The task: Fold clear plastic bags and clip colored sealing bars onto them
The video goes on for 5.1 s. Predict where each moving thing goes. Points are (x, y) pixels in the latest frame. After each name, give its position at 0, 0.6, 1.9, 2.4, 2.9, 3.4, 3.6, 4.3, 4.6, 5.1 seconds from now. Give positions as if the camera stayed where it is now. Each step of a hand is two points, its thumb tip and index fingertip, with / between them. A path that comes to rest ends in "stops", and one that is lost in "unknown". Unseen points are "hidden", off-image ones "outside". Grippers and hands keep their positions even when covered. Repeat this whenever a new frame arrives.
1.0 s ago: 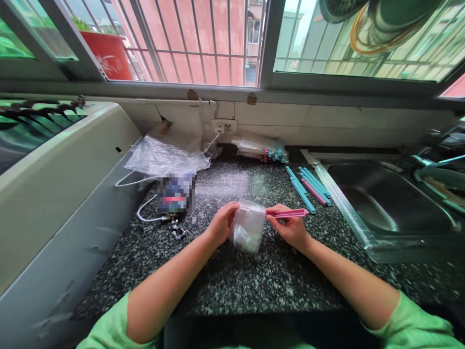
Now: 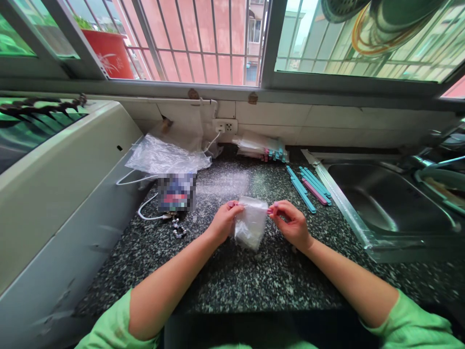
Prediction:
folded clear plastic bag: (251, 224) (250, 223) (248, 228) (251, 221) (252, 222) (245, 216) (248, 186) (257, 143) stops
pink sealing bar: (269, 210) (258, 203) (255, 212) (257, 205) (257, 207) (250, 202) (253, 177) (272, 145) stops
left hand: (246, 208)/(242, 209) (246, 206)/(242, 210) (248, 206)/(244, 211) (252, 209)/(249, 214) (253, 212)/(251, 208) (246, 201)/(245, 202) (246, 184)/(242, 181) (257, 159)/(257, 145) (250, 161)/(248, 147) (222, 177)/(213, 164)
right hand: (271, 214)/(270, 213) (271, 215)/(269, 211) (264, 218)/(265, 220) (268, 214)/(270, 217) (267, 214)/(268, 215) (259, 210)/(258, 209) (261, 187)/(259, 187) (271, 150)/(273, 156) (268, 150)/(269, 155) (221, 155)/(221, 155)

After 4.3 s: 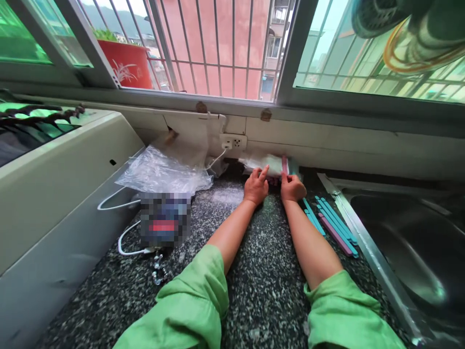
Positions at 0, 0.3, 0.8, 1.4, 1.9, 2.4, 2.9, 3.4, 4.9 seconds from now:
clear plastic bag: hidden hidden hidden (215, 160) (253, 211) (264, 258) (268, 283) (272, 294) (277, 301)
left hand: (265, 182)/(267, 166) (258, 184)/(257, 168) (223, 202)/(214, 186) (221, 203)/(208, 187) (225, 211)/(224, 193) (224, 287)/(245, 279) (229, 282)/(247, 266) (240, 290)/(250, 269) (256, 308)/(261, 282)
right hand: (283, 172)/(285, 178) (279, 173)/(280, 178) (225, 174)/(226, 174) (227, 167)/(227, 170) (294, 247)/(294, 249) (293, 260)/(292, 259) (287, 300)/(287, 298) (293, 288)/(299, 292) (286, 241)/(288, 246)

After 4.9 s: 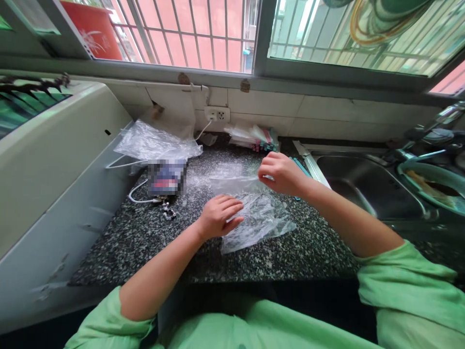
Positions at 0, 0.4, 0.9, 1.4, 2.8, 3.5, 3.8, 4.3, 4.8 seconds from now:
clear plastic bag: (254, 213) (248, 218) (249, 222) (255, 220) (251, 228) (250, 218) (247, 207) (247, 197) (245, 196)
left hand: (240, 218)/(244, 207) (211, 189)/(215, 187) (238, 212)/(242, 208) (238, 225)/(241, 217) (230, 217)/(229, 219) (230, 209)/(232, 212) (225, 204)/(228, 204) (225, 202)/(224, 207) (221, 200)/(222, 198)
right hand: (259, 176)/(261, 181) (272, 223)/(274, 229) (258, 210)/(260, 209) (272, 199)/(271, 196) (270, 198)/(269, 198) (278, 207)/(273, 204) (270, 211)/(262, 201) (265, 206)/(271, 212) (267, 204)/(272, 208)

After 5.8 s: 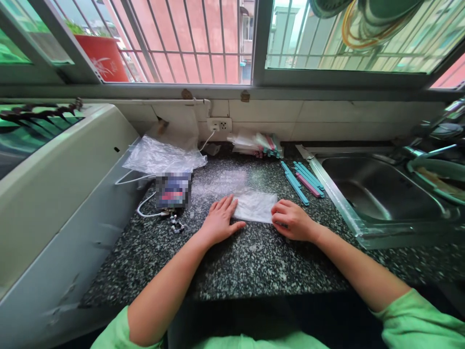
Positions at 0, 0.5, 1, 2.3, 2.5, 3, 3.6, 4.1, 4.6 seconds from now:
clear plastic bag: (254, 207) (258, 211) (265, 223) (258, 216) (256, 215) (251, 234) (246, 225) (247, 214) (244, 225)
left hand: (244, 223)/(241, 201) (244, 216)/(247, 216) (241, 215)/(248, 213) (240, 204)/(243, 198) (247, 212)/(244, 211) (249, 212)/(243, 215) (246, 206)/(241, 212) stops
right hand: (275, 221)/(276, 224) (277, 216)/(269, 200) (279, 211)/(271, 214) (268, 209)/(271, 211) (269, 208)/(272, 211) (255, 211)/(258, 215) (256, 218)/(260, 219) stops

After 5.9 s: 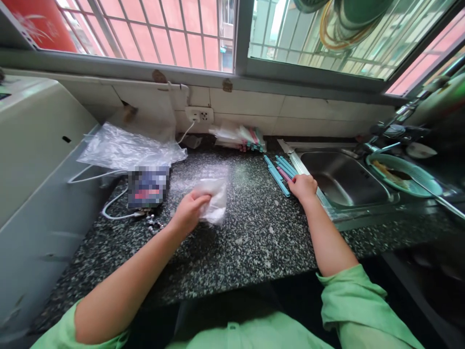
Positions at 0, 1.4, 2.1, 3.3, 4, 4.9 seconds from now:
clear plastic bag: (213, 199) (225, 220) stops
pink sealing bar: (286, 177) (231, 203) stops
left hand: (213, 197)/(212, 192) (227, 212)/(226, 209) (226, 204)/(226, 206) (227, 211)/(227, 207) (219, 196)/(223, 206) (217, 196)/(220, 204)
right hand: (290, 181)/(292, 182) (242, 209)/(242, 205) (241, 210)/(243, 207) (248, 207)/(241, 204) stops

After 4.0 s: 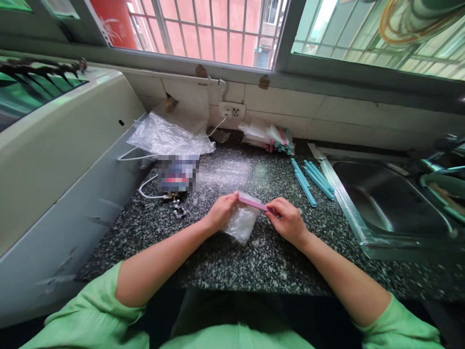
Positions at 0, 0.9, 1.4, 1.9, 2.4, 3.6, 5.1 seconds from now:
clear plastic bag: (241, 220) (242, 219) (242, 218) (240, 215) (239, 211) (246, 208) (244, 218)
pink sealing bar: (252, 203) (252, 202) (252, 201) (258, 197) (272, 197) (287, 193) (268, 204)
left hand: (242, 193)/(244, 204) (241, 193)/(242, 201) (240, 190)/(242, 199) (239, 191)/(241, 199) (234, 189)/(236, 196) (247, 202)/(244, 199) (247, 199)/(245, 202)
right hand: (267, 210)/(264, 209) (267, 207)/(265, 206) (267, 206)/(265, 205) (268, 202)/(267, 200) (271, 201)/(272, 197) (279, 195)/(283, 192) (266, 208)/(263, 202)

